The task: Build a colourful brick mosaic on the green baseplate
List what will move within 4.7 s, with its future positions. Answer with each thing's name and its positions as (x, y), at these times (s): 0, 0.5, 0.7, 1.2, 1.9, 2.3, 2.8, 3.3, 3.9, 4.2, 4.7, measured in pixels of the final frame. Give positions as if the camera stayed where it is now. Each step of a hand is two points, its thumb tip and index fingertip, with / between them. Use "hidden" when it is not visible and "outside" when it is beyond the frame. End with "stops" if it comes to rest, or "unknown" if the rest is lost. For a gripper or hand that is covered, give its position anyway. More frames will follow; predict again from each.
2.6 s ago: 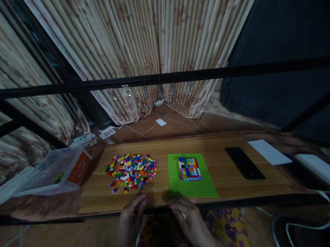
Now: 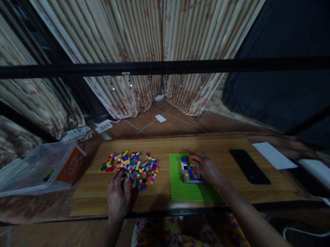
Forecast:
green brick: hidden hidden hidden hidden hidden (165, 174) (199, 159) (195, 159) (194, 159) stops
right hand: (193, 160)/(189, 160) (191, 160)/(187, 161) (191, 160)/(187, 162) (190, 161)/(187, 156) (150, 175)/(147, 178) (167, 176)/(164, 172) (202, 161)/(199, 158) (197, 161)/(192, 159) (196, 160)/(193, 159) (187, 166)/(184, 163) (147, 185)/(142, 181)

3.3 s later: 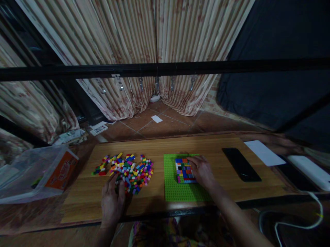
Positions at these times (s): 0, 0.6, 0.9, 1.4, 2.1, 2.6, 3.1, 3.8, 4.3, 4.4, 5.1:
small dark brick: hidden hidden hidden hidden (137, 184) (188, 165) (190, 159) (188, 161) hidden hidden hidden
left hand: (123, 183)/(120, 175) (122, 183)/(120, 175) (120, 185)/(118, 176) (117, 186)/(116, 177) (117, 186)/(116, 177) (118, 184)/(117, 176) (119, 184)/(118, 176) (120, 184)/(118, 176) (101, 190)/(106, 180) (103, 189)/(107, 180) (107, 176)/(109, 169)
right hand: (191, 161)/(186, 160) (190, 161)/(187, 160) (180, 167)/(178, 164) (141, 187)/(136, 184) (140, 185)/(137, 188) (190, 169)/(187, 165) (192, 162)/(187, 159) (191, 161)/(187, 160) (175, 172)/(172, 167) (154, 182)/(150, 177) (139, 184)/(135, 182)

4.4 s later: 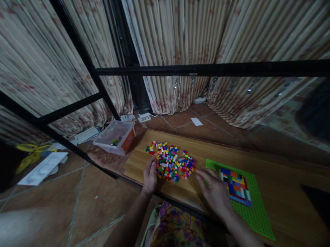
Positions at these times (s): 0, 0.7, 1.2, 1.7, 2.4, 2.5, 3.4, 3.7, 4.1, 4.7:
small dark red brick: hidden hidden hidden (188, 179) (208, 212) (211, 212) (246, 174) (247, 175) (244, 174) (243, 174)
left hand: (154, 162)/(155, 157) (156, 154)/(158, 150) (162, 154)/(163, 151) (187, 181)/(187, 179) (207, 214)/(202, 216) (205, 210)/(201, 213) (177, 161)/(177, 160) (176, 161)/(176, 159) (174, 160)/(174, 159) (161, 152)/(159, 151)
right hand: (199, 176)/(194, 171) (182, 172)/(178, 168) (187, 173)/(182, 169) (190, 182)/(187, 178) (214, 214)/(206, 213) (221, 216)/(211, 211) (248, 174)/(245, 172) (249, 177)/(245, 175) (248, 176)/(240, 172) (245, 176)/(241, 173)

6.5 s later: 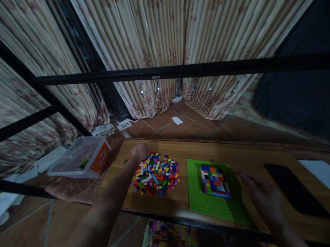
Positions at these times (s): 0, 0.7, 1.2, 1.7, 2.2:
long yellow brick: hidden (209, 200) (232, 195) (226, 170) (223, 171)
left hand: (147, 151)/(147, 149) (214, 204)/(209, 196) (228, 192)/(222, 184) (206, 165)/(206, 158) (222, 166)/(222, 159)
right hand: (240, 175)/(238, 173) (213, 213)/(207, 198) (236, 203)/(229, 190) (227, 174)/(223, 166) (224, 175)/(220, 168)

